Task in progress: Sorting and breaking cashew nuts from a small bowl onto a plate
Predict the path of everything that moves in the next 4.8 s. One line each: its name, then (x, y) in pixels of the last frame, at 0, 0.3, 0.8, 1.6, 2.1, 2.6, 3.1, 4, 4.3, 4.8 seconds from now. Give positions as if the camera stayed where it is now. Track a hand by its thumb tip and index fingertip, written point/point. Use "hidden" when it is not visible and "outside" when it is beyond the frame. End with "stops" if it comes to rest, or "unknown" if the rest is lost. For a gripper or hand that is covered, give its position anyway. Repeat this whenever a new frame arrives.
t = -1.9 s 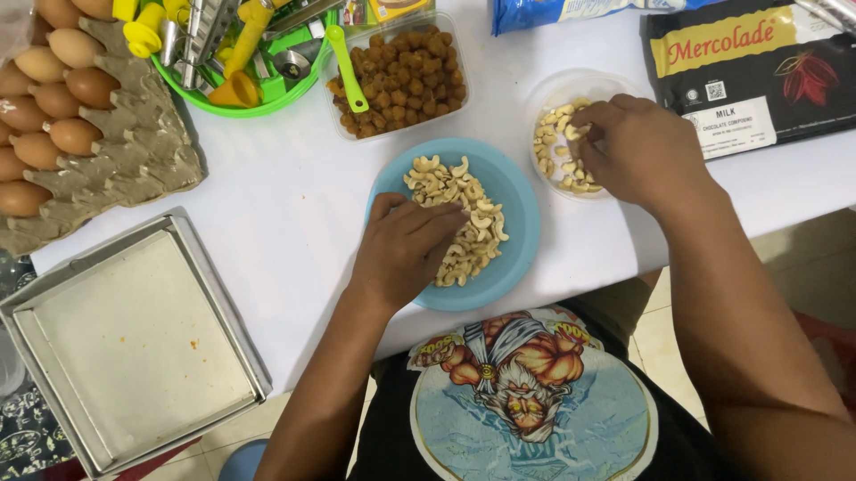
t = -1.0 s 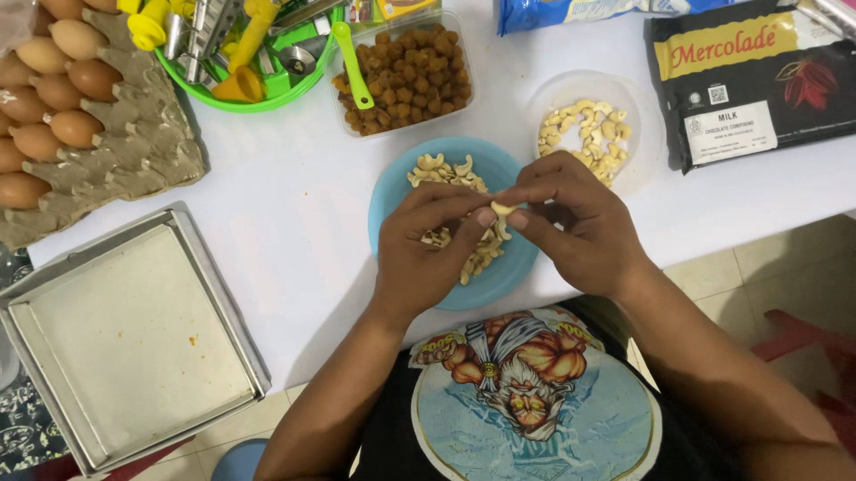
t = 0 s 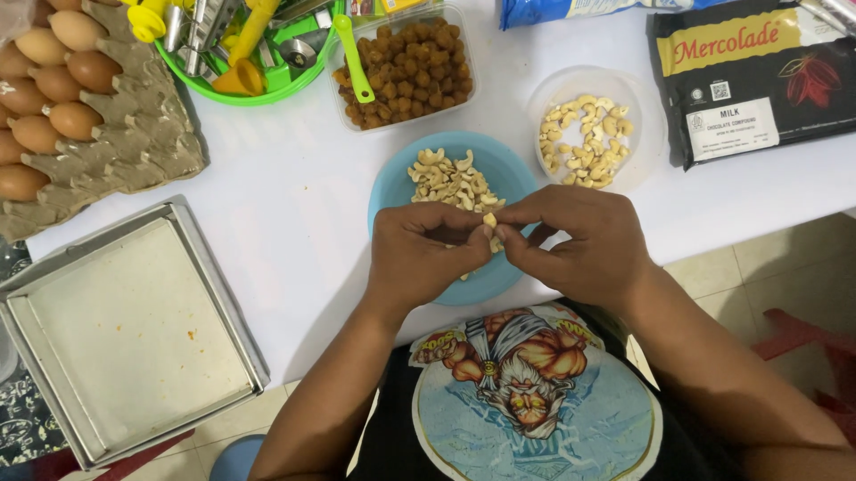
left hand: (490, 234)/(485, 221) (488, 233)/(481, 225) (483, 229)/(475, 227) (475, 221)/(478, 216) (488, 226)/(482, 218) (483, 233)/(481, 225) (485, 237)/(476, 233) (479, 229)/(469, 219) (453, 222)/(457, 219) (449, 209)/(451, 195)
right hand: (502, 225)/(500, 218) (499, 225)/(493, 224) (488, 223)/(490, 221) (496, 217)/(487, 205) (497, 216)/(489, 207) (499, 226)/(496, 224) (494, 228)/(496, 224) (487, 216)/(482, 208) (486, 222)/(485, 218) (521, 187)/(511, 190)

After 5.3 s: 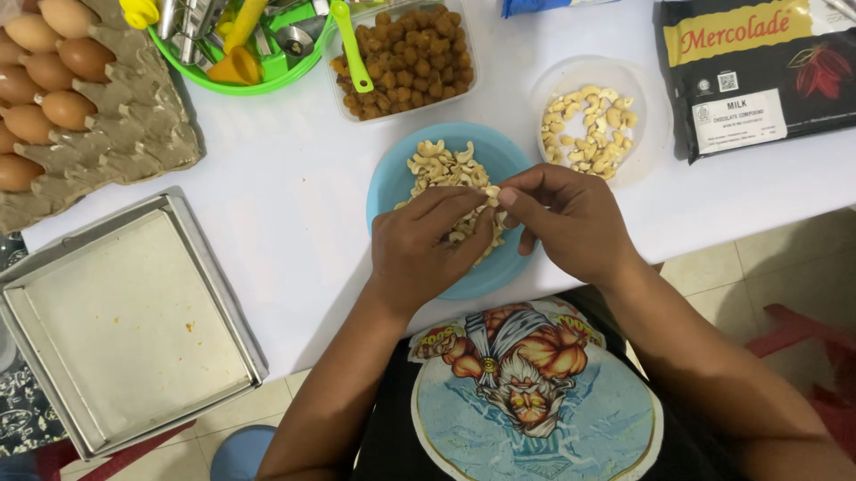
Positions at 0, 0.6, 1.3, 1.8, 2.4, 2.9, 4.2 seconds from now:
left hand: (493, 204)/(492, 194) (488, 208)/(483, 212) (484, 217)/(480, 227) (496, 214)/(486, 238) (497, 213)/(489, 215) (486, 215)/(484, 201) (491, 244)/(466, 162)
right hand: (505, 195)/(502, 194) (496, 210)/(492, 204) (496, 212)/(490, 210) (503, 211)/(500, 211) (508, 212)/(499, 206) (500, 210)/(492, 202) (638, 119)/(620, 108)

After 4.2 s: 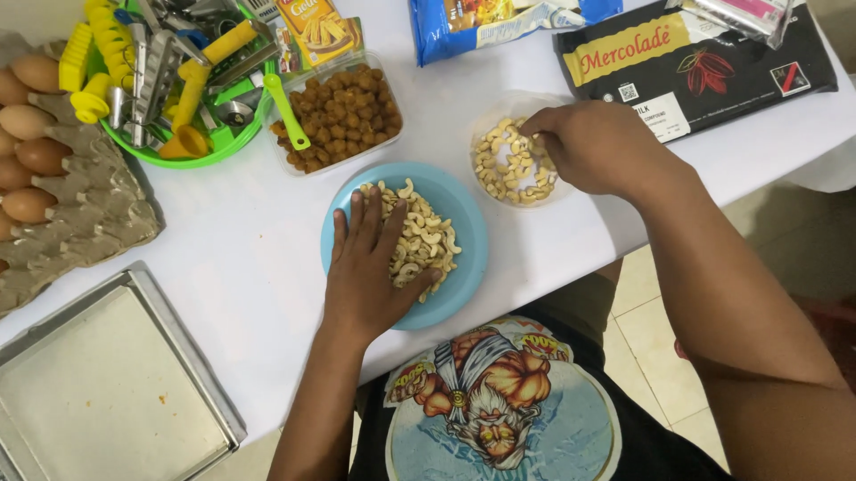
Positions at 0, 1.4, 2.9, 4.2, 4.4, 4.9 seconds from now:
cashew nut: hidden hidden (541, 156) (488, 219) (443, 249) (424, 252)
left hand: (439, 270)/(402, 198) (456, 275)/(438, 199) (441, 255)/(429, 222) (428, 282)/(431, 241) (432, 265)/(426, 241) (423, 258)/(420, 246)
right hand: (548, 140)/(534, 132) (525, 163)/(514, 147) (547, 157)/(547, 151) (489, 235)/(497, 194) (455, 256)/(449, 222) (439, 251)/(428, 228)

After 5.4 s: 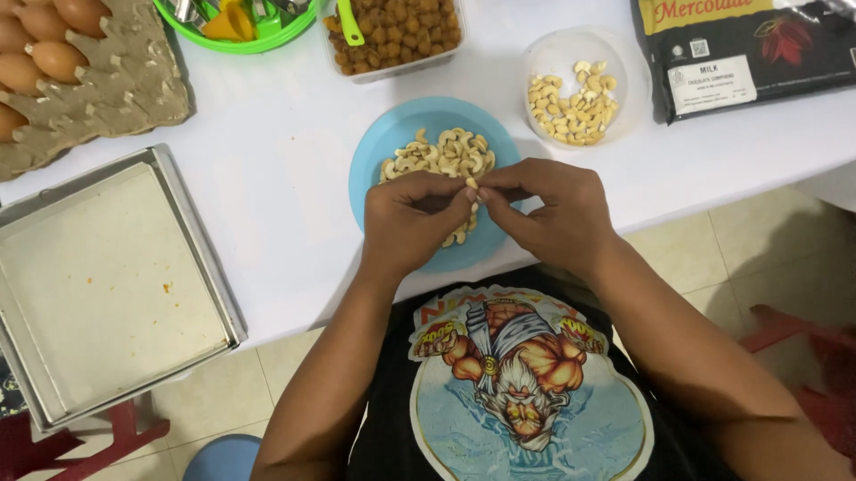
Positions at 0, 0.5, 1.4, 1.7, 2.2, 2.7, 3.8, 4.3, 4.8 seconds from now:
cashew nut: (471, 183) (449, 201) (446, 192) (450, 195) (456, 191) (452, 187) hidden hidden hidden
left hand: (475, 191)/(467, 182) (448, 207)/(445, 198) (444, 205)/(441, 197) (452, 207)/(445, 202) (452, 200)/(451, 197) (435, 197)/(440, 188) (451, 199)/(455, 164) (454, 165)/(454, 144) (459, 169)/(442, 113)
right hand: (484, 186)/(479, 177) (459, 210)/(453, 192) (455, 193)/(447, 185) (458, 198)/(453, 190) (454, 195)/(457, 187) (468, 184)/(452, 163) (550, 120)/(548, 92) (554, 112)/(555, 88) (550, 79)/(559, 49)

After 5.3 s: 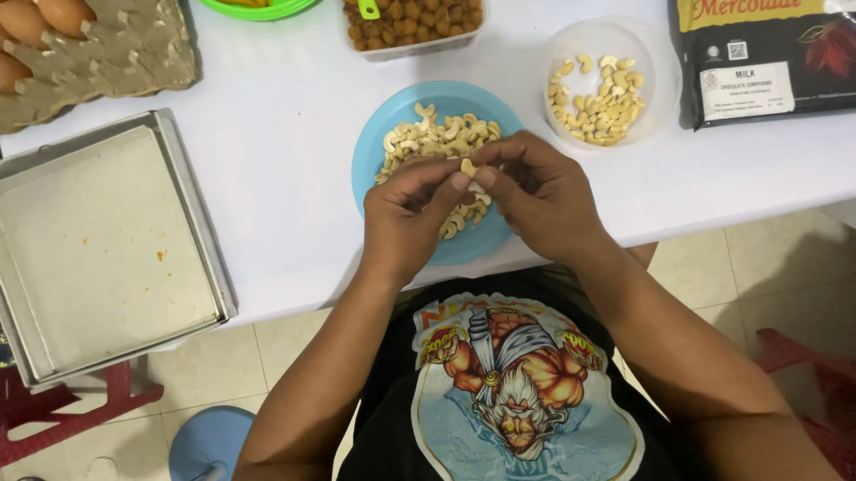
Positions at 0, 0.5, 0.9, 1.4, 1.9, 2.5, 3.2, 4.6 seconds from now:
cashew nut: (468, 167) (457, 171) (461, 179) (460, 187) (462, 192) (465, 201) (473, 210) (462, 175)
left hand: (465, 177)/(468, 162) (468, 182)/(462, 174) (466, 192)/(461, 182) (463, 195)/(459, 182) (463, 203)/(456, 194) (466, 211)/(459, 202) (473, 219)/(465, 210) (465, 192)/(464, 185)
right hand: (482, 172)/(481, 161) (468, 178)/(466, 163) (471, 185)/(459, 172) (473, 192)/(460, 186) (460, 196)/(463, 187) (460, 204)/(470, 200) (473, 212)/(475, 205) (478, 178)/(469, 166)

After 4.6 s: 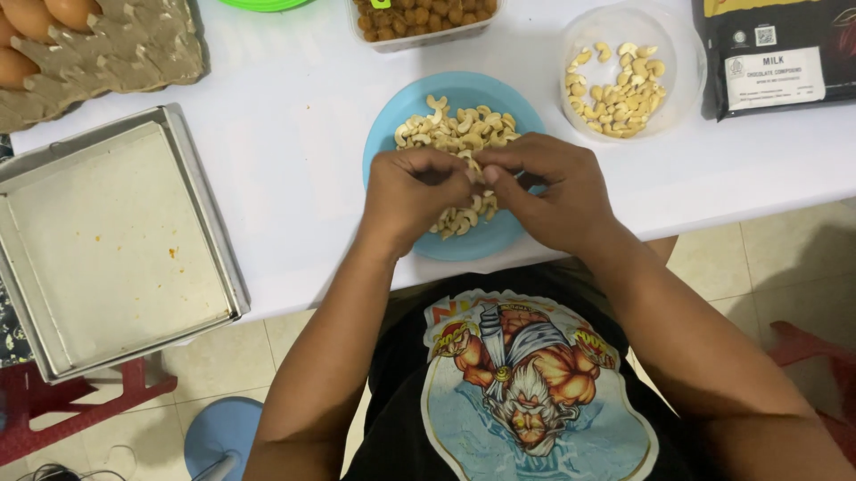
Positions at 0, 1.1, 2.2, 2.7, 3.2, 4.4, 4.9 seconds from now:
cashew nut: (473, 164) (485, 182) stops
right hand: (490, 167)/(481, 155) (495, 192)/(496, 191) (495, 194)/(501, 189) (494, 188)/(499, 186) (483, 193)/(488, 194) (495, 188)/(491, 178) (496, 186)/(489, 184)

